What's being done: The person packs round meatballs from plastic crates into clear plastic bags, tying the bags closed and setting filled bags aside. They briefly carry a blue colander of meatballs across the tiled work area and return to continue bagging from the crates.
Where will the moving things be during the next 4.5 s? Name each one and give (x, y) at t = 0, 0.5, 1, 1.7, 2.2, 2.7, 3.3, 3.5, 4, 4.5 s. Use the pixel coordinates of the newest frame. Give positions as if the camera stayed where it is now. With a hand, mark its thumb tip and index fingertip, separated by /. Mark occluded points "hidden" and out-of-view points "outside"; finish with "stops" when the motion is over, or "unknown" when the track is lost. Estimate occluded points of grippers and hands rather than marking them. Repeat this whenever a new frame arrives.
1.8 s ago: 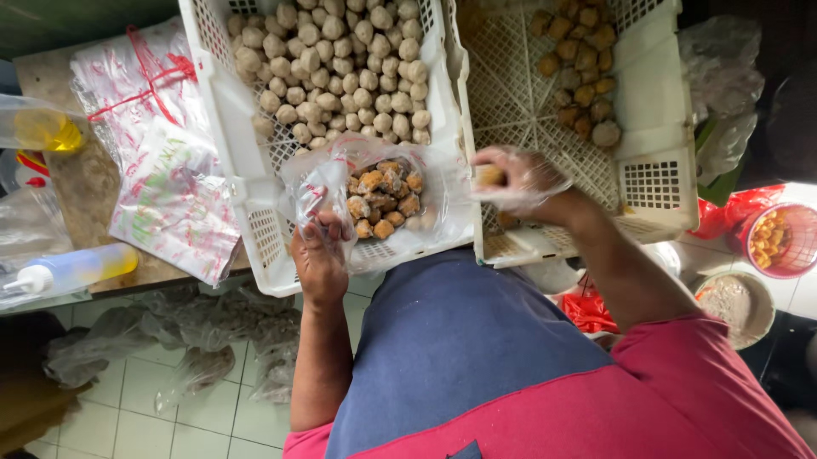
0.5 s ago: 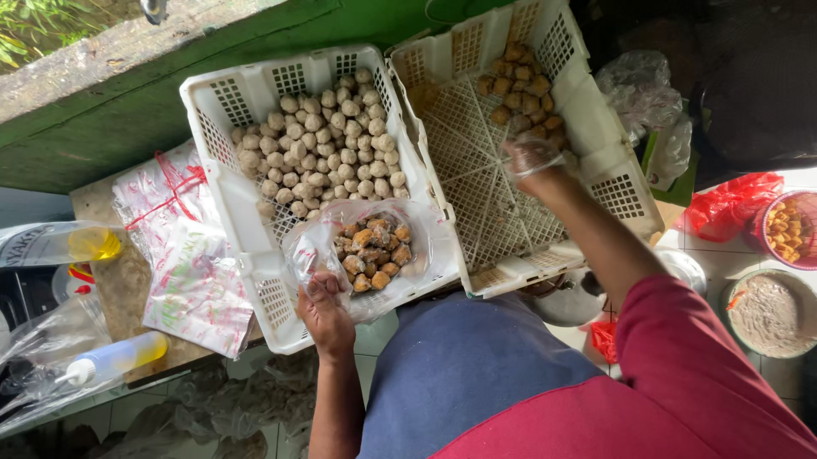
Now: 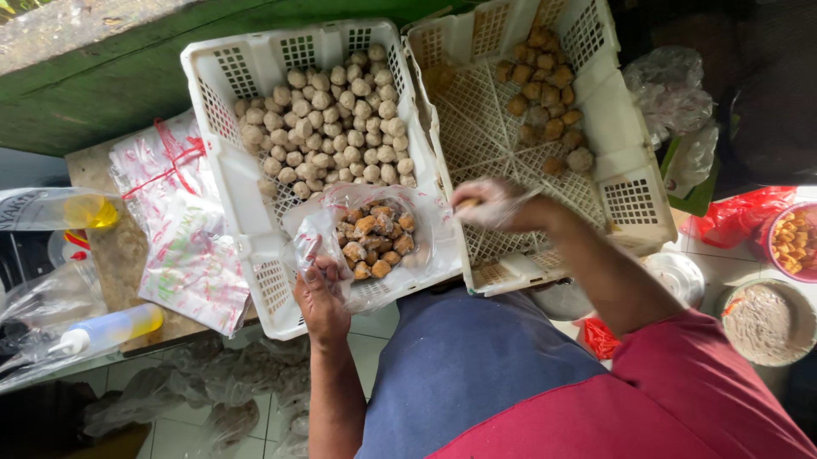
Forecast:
left hand: (308, 270)/(319, 241) (306, 274)/(317, 242) (302, 278)/(315, 247) (304, 276)/(318, 246) (306, 271)/(318, 241) (309, 266)/(325, 237) (317, 272)/(336, 264) (310, 271)/(324, 241) (308, 271)/(321, 243) (323, 268)/(341, 269)
right hand: (457, 218)/(449, 209) (518, 158)/(517, 149) (457, 181)/(452, 162) (453, 169)/(446, 160) (533, 139)/(535, 133) (446, 174)/(441, 136) (449, 197)/(444, 196) (415, 232)/(397, 206) (552, 144)/(555, 139) (509, 140)/(505, 130)

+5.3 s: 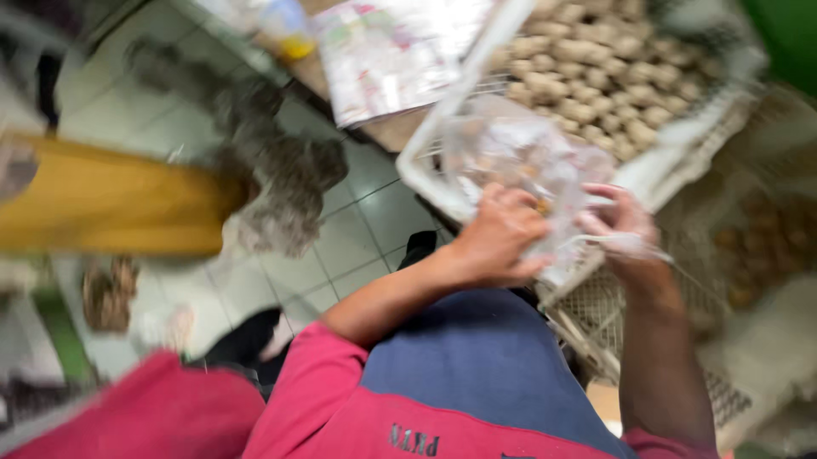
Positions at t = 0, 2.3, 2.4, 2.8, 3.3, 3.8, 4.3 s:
clear plastic bag of meatballs and fried pieces: (526, 172) (270, 217) (270, 217) (270, 217) hidden hidden hidden
left hand: (543, 263)/(545, 227) (311, 195)/(305, 199) (329, 219)/(326, 224) (356, 207)/(354, 198) (471, 119)/(455, 61) (465, 130)/(455, 77) (472, 133)/(461, 83)

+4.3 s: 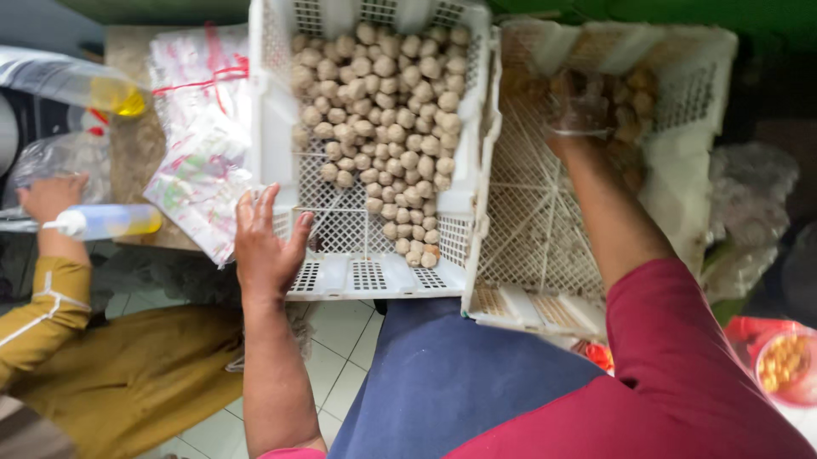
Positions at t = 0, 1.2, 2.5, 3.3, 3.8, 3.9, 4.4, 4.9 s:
right hand: (552, 131)/(563, 104) (445, 50)/(458, 8) (574, 96)/(581, 85) (602, 109)/(630, 86) (534, 148)/(551, 127) (528, 161)/(539, 136) (549, 145)/(553, 135) (388, 50)/(385, 30)

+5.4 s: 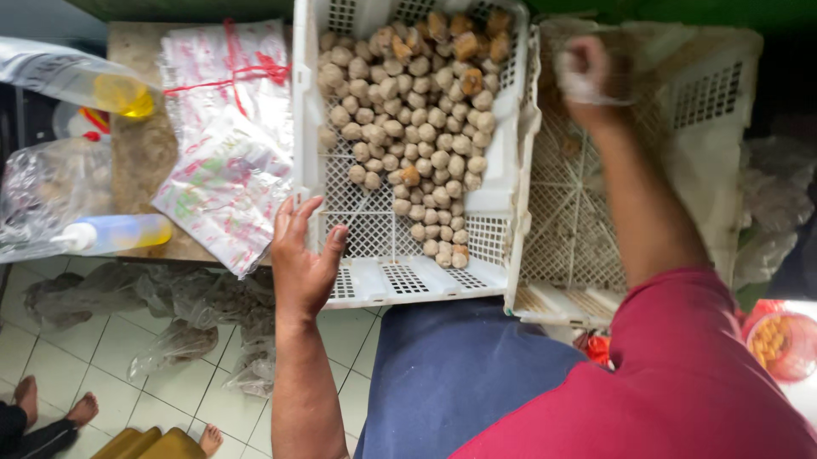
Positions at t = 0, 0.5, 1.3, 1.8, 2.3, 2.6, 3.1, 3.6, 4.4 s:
handful of brown fried pieces: hidden hidden (555, 115) (553, 97) (555, 97) (555, 114) (485, 82) hidden hidden
right hand: (559, 42)/(562, 37) (583, 141)/(608, 119) (611, 206)/(606, 203) (533, 103)/(558, 60) (528, 139)/(534, 93) (543, 155)/(536, 130) (480, 83)/(476, 77) (551, 5)/outside (552, 97)/(562, 96)

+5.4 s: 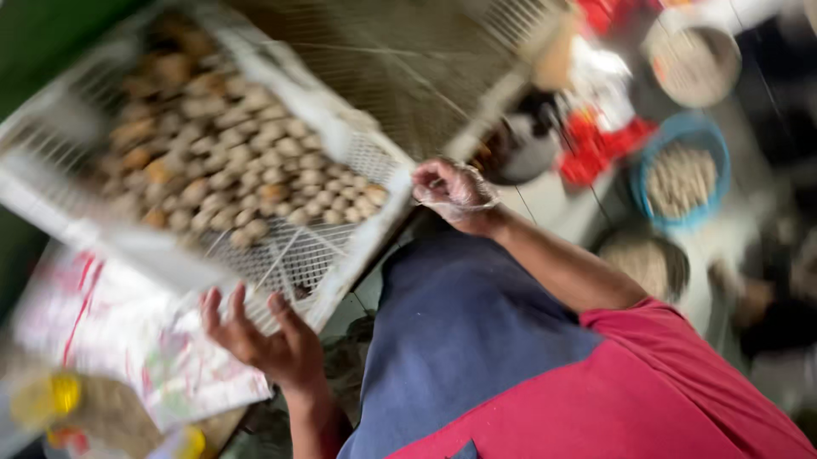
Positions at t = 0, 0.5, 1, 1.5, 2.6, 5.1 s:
blue plastic colander: (680, 172) (680, 172) (680, 172) (680, 172) (675, 190) (565, 37)
batch of grey meatballs: (679, 181) (679, 181) (679, 181) (679, 181) (679, 189) (547, 35)
left hand: (273, 292)/(241, 286) (341, 289)/(305, 271) (521, 245)/(520, 224) (527, 241)/(515, 241) (736, 130)/(713, 114) (429, 216)/(428, 216)
right hand: (421, 195)/(419, 180) (585, 387)/(590, 384) (626, 359)/(629, 359) (681, 309)/(679, 310) (744, 213)/(727, 224) outside

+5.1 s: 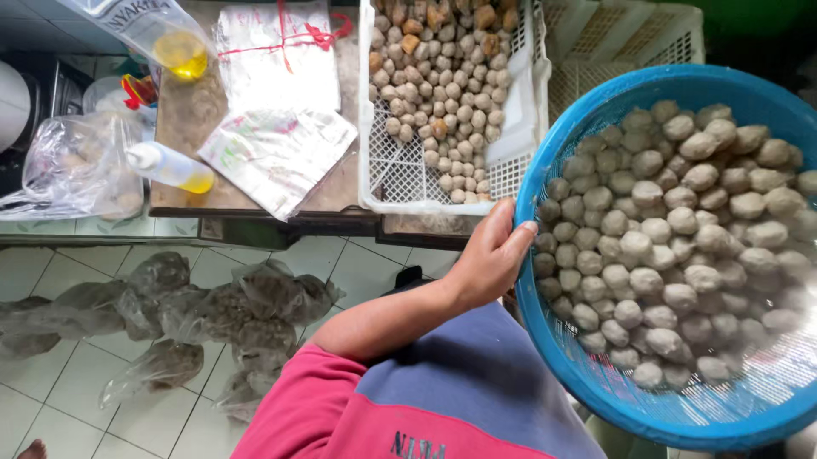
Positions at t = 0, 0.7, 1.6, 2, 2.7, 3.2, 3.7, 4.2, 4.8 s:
blue plastic colander: (683, 255) (684, 280) (504, 115) (507, 87) (574, 43) (629, 63) (640, 74) (678, 171) outside
batch of grey meatballs: (674, 242) (659, 281) (493, 139) (501, 123) (601, 119) (656, 138) (654, 164) stops
left hand: (535, 225)/(532, 227) (556, 190)/(553, 185) outside outside outside outside outside outside (524, 285)/(521, 268)
right hand: (781, 285)/(803, 265) (811, 344)/outside (584, 203)/(569, 193) (559, 207)/(543, 198) (566, 205)/(548, 184) (572, 219)/(556, 207) (540, 225)/(525, 213) (635, 279)/(618, 267) outside

